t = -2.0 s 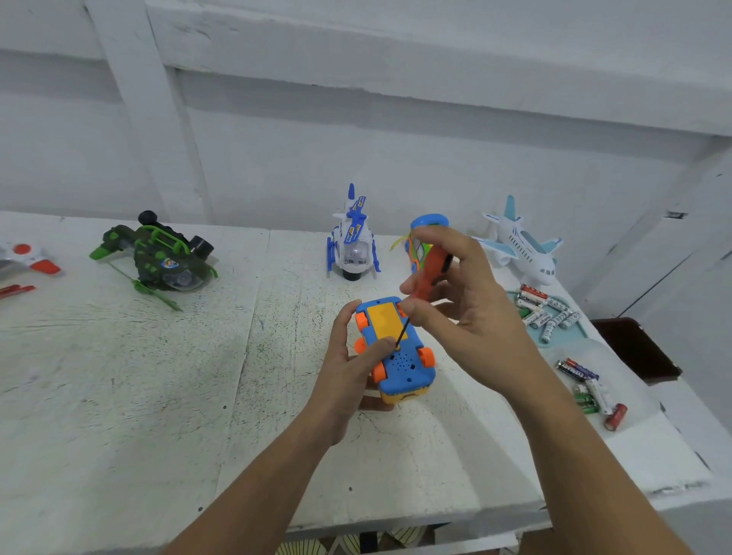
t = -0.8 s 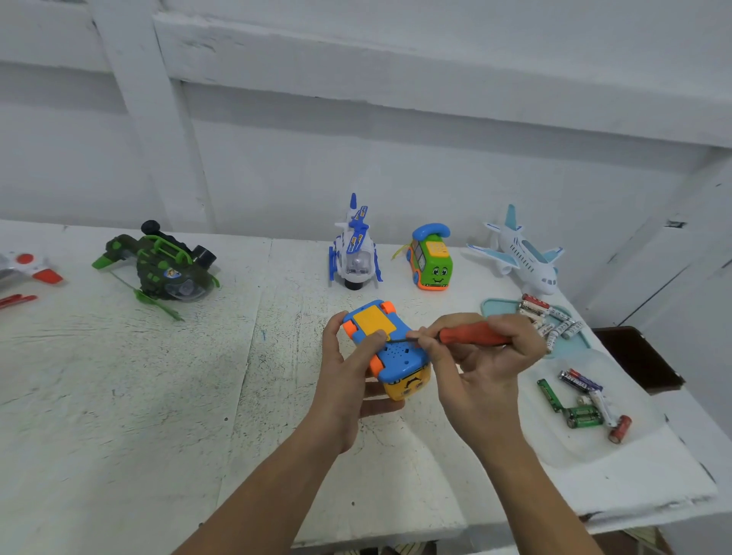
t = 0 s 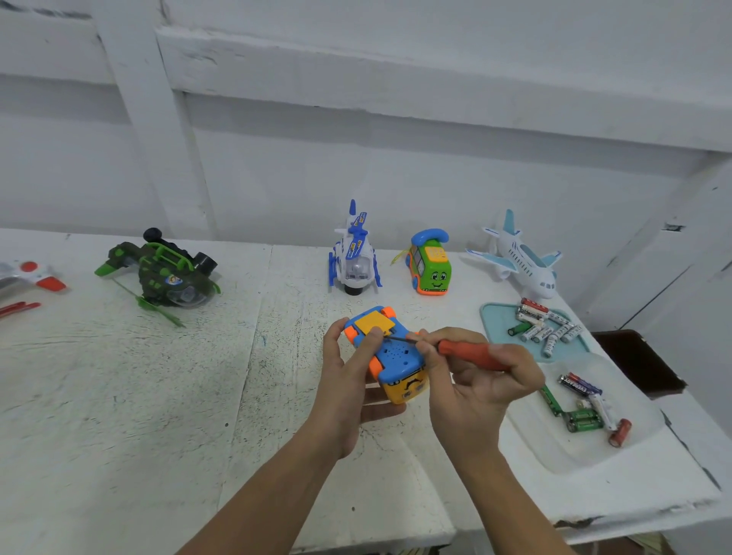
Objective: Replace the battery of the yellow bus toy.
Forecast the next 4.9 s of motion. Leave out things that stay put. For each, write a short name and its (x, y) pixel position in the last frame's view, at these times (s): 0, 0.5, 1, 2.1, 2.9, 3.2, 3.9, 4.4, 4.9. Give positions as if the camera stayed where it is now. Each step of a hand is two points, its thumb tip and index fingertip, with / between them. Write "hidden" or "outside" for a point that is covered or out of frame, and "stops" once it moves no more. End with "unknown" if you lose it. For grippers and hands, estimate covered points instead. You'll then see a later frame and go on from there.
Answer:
yellow bus toy with blue underside: (385, 352) (386, 361) (381, 369) (402, 370) (591, 366) (610, 377) (612, 390) (615, 389) (610, 382)
red-handled screwdriver: (448, 348) (449, 335) (433, 348) (474, 341) (673, 291) (688, 309) (706, 351) (689, 335) (709, 352)
yellow battery cover: (374, 324) (379, 334) (399, 346) (428, 394) stops
white and black battery: hidden hidden (379, 347) (401, 347) (583, 339) (602, 350) (613, 364) (615, 363) (622, 402)
blue battery with gold tip: hidden hidden (370, 346) (386, 343) (549, 331) (568, 340) hidden hidden hidden
left hand: (380, 330)/(360, 315) (387, 348)/(359, 315) (388, 361)/(356, 317) (397, 354)/(380, 315) (595, 352)/(562, 301) (608, 359)/(587, 313) (631, 382)/(611, 327) (628, 380)/(610, 326) (619, 371)/(603, 319)
right hand: (424, 341)/(482, 337) (426, 328)/(456, 292) (411, 355)/(421, 310) (455, 354)/(471, 297) (638, 300)/(715, 253) (658, 311)/(729, 270) (680, 354)/outside (663, 334)/(731, 300) (684, 353)/outside

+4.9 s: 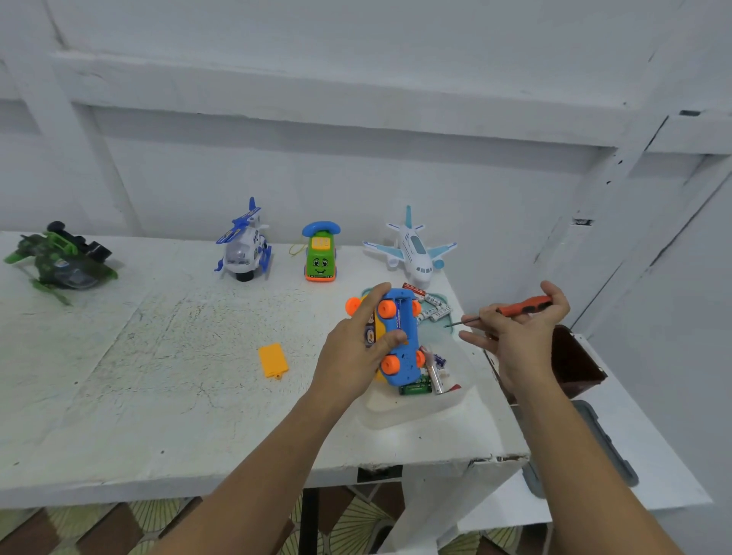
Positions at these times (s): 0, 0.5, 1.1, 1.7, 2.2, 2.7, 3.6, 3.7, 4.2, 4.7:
yellow bus toy with blue underside: (395, 336) (389, 325) (387, 324) (394, 326) (381, 320) (306, 308) (225, 301) stops
red-handled screwdriver: (503, 312) (450, 301) (444, 298) (472, 306) (483, 319) (392, 300) (279, 310) (276, 310) (277, 285) (277, 285)
white and black battery: (414, 358) (417, 395) stops
blue battery with gold tip: hidden (379, 306) (375, 306) (401, 304) (428, 389) stops
green battery: (388, 309) (388, 309) (388, 309) (388, 309) (388, 309) (388, 309) (388, 309) (388, 309) (346, 284) (295, 253)
left hand: (403, 326)/(390, 280) (380, 310)/(361, 275) (377, 308)/(358, 276) (396, 319)/(381, 273) (381, 308)/(363, 266) (288, 298)/(273, 270) (213, 287)/(220, 264) (214, 291)/(221, 266) (216, 296)/(212, 267) (203, 290)/(212, 267)
right hand: (483, 315)/(534, 277) (431, 302)/(478, 264) (426, 302)/(471, 267) (451, 305)/(498, 281) (466, 315)/(515, 285) (386, 303)/(410, 273) (298, 322)/(318, 288) (299, 318)/(320, 289) (387, 303)/(385, 308) (292, 264)/(291, 250)

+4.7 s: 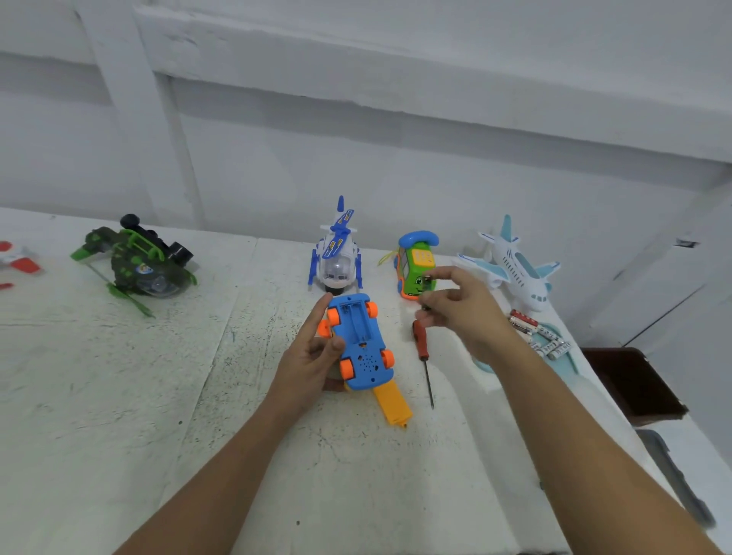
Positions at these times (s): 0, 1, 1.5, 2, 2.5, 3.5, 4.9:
green battery: (428, 283) (355, 323) (349, 324) (347, 320) (350, 325) stops
right hand: (425, 296)/(423, 278) (355, 328)/(358, 321) (359, 334)/(355, 323) (364, 339)/(354, 329) (448, 303)/(434, 294) (510, 327)/(506, 320) (387, 310)/(398, 278)

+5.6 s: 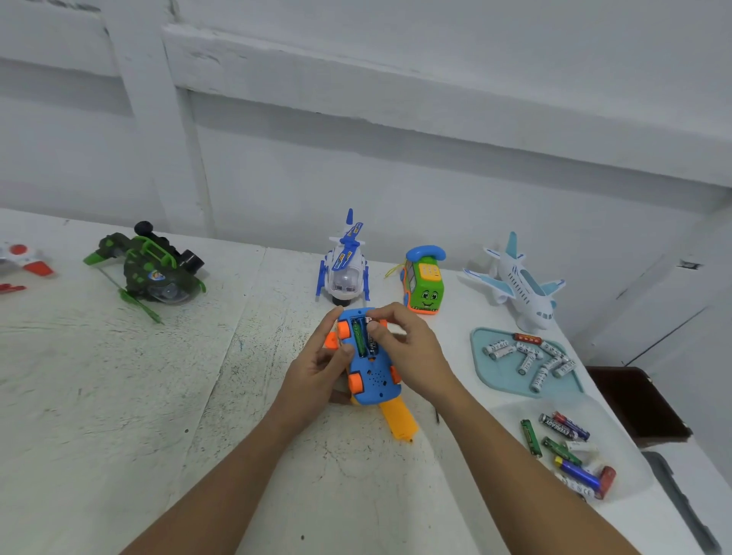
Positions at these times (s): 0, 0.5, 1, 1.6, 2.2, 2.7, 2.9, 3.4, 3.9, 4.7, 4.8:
yellow bus toy with blue underside: (367, 356) (366, 356) (356, 352) (350, 358) (345, 360) (344, 358) (350, 359) stops
red-handled screwdriver: (436, 413) (436, 413) (436, 413) (436, 413) (436, 413) (436, 413) (434, 404) (432, 385) (429, 370) (406, 318) (404, 319)
yellow battery cover: (399, 420) (399, 420) (399, 420) (406, 366) (349, 341) stops
green battery: (359, 338) (358, 338) (347, 337) (340, 342) hidden hidden hidden hidden hidden hidden hidden
black and silver battery: (371, 334) (367, 337) (357, 333) (350, 340) hidden hidden hidden hidden hidden hidden hidden
left hand: (351, 345)/(343, 306) (351, 345)/(343, 307) (340, 340)/(336, 309) (334, 347)/(329, 312) (338, 353)/(325, 311) (335, 350)/(324, 312) (345, 354)/(325, 313) stops
right hand: (369, 322)/(366, 319) (370, 322)/(371, 316) (402, 366)/(394, 368) (404, 373)/(406, 350) (349, 344)/(352, 320) (348, 338)/(348, 318) (363, 338)/(349, 324) (359, 342)/(349, 323) (423, 356)/(429, 340) (402, 316)/(432, 268) (399, 318)/(428, 270)

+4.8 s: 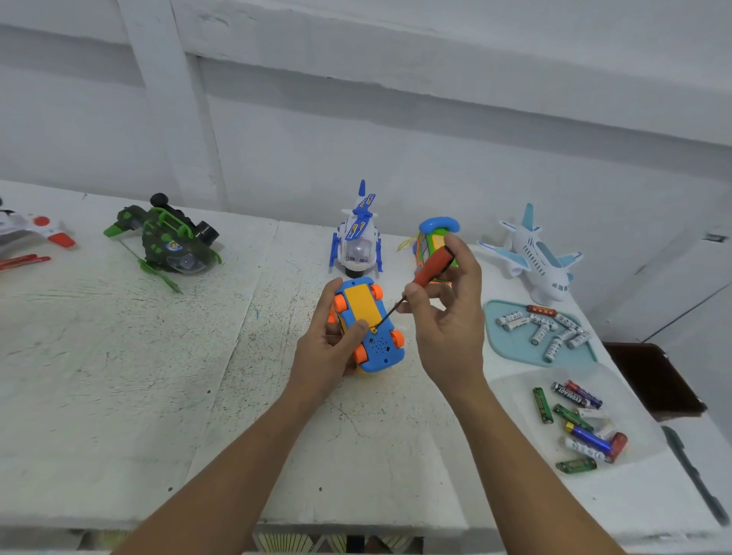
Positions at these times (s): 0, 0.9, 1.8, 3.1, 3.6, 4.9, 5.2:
yellow bus toy with blue underside: (368, 325) (369, 325) (370, 326) (369, 325) (368, 326) (359, 316) (364, 291)
red-handled screwdriver: (419, 283) (409, 292) (408, 300) (408, 297) (439, 295) (423, 374) (423, 374)
left hand: (362, 320)/(343, 280) (364, 321)/(342, 280) (363, 321)/(339, 281) (364, 321)/(340, 281) (363, 322)/(341, 282) (353, 309)/(334, 284) (339, 310)/(309, 274)
right hand: (414, 283)/(444, 232) (408, 298)/(430, 251) (395, 289)/(407, 264) (401, 300)/(406, 266) (443, 275)/(448, 264) (370, 345)/(369, 317) (379, 318)/(390, 291)

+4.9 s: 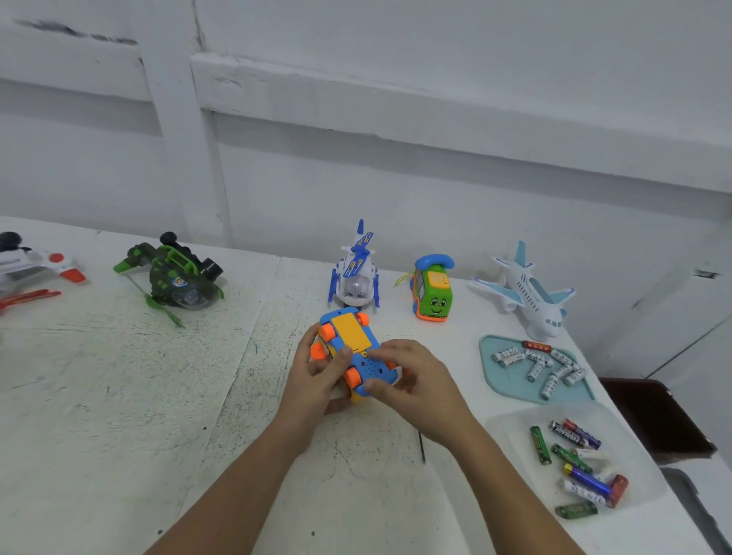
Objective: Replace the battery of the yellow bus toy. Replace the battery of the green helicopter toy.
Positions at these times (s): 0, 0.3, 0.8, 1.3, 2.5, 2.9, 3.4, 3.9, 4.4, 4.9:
yellow bus toy with blue underside: (355, 351) (359, 327) (354, 295) (321, 297) (279, 267) stops
green camouflage helicopter toy: (178, 277) (178, 277) (178, 277) (178, 277) (178, 277) (178, 277) (183, 272) (170, 266) (276, 309) (360, 375)
left hand: (349, 345)/(331, 319) (335, 346)/(306, 310) (338, 323)/(337, 299) (308, 319)/(304, 285) (268, 265)/(264, 246) (227, 265)/(231, 249) (179, 274)/(168, 244) (148, 256)/(123, 225) (254, 319)/(241, 260) (336, 370)/(340, 314)
right hand: (365, 381)/(364, 352) (374, 354)/(384, 327) (383, 320)/(377, 277) (336, 312)/(329, 283) (285, 271)/(290, 252) (276, 259)/(276, 238) (192, 276)/(198, 263) (176, 287)/(175, 246) (283, 348)/(287, 302) (409, 379)/(394, 345)

